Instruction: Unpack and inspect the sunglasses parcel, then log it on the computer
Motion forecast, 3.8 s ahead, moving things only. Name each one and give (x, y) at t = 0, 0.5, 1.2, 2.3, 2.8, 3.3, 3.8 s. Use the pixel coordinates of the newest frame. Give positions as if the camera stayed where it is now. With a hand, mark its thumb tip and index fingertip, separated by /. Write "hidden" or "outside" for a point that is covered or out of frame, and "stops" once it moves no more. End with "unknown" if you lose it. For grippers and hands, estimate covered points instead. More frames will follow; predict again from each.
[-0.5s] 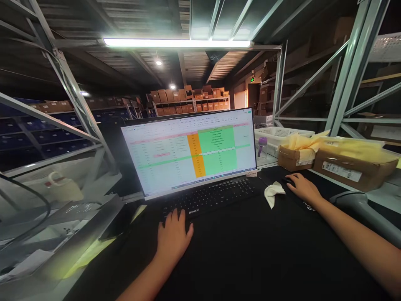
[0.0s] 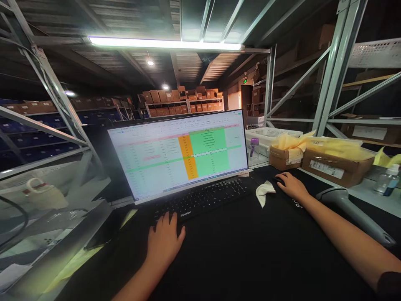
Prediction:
right hand: (278, 182)/(276, 177) (278, 182)/(277, 175) (238, 198)/(235, 189) (280, 185)/(276, 177) stops

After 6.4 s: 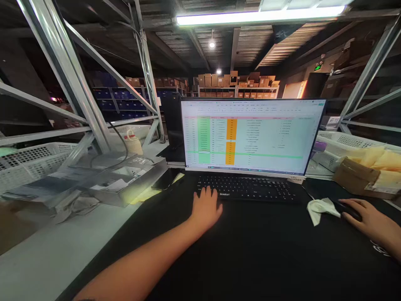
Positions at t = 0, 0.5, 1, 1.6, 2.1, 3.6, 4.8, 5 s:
black computer mouse: (348, 209) (350, 208) (350, 206) (349, 208) (350, 205) (344, 198) (349, 206) (349, 205)
right hand: (343, 211)/(338, 201) (345, 210)/(341, 200) (350, 212)/(345, 202) (347, 211)/(342, 200) (347, 208)/(349, 200) (336, 198)/(337, 191) (343, 209)/(343, 199) (342, 207)/(342, 198)

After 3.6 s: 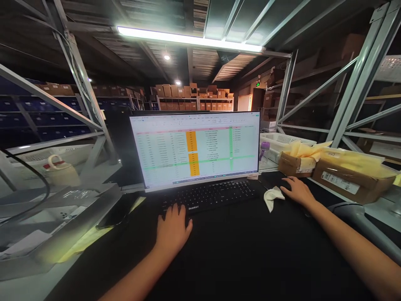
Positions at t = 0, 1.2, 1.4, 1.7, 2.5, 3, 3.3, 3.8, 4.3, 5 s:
black computer mouse: (285, 184) (290, 189) stops
right hand: (281, 186)/(281, 180) (286, 193)/(285, 184) (286, 191)/(285, 184) (287, 190)/(286, 183) (288, 190)/(286, 184) (287, 190)/(286, 184) (287, 191)/(285, 184) (287, 193)/(285, 185) (288, 193)/(286, 184) (288, 190)/(286, 183)

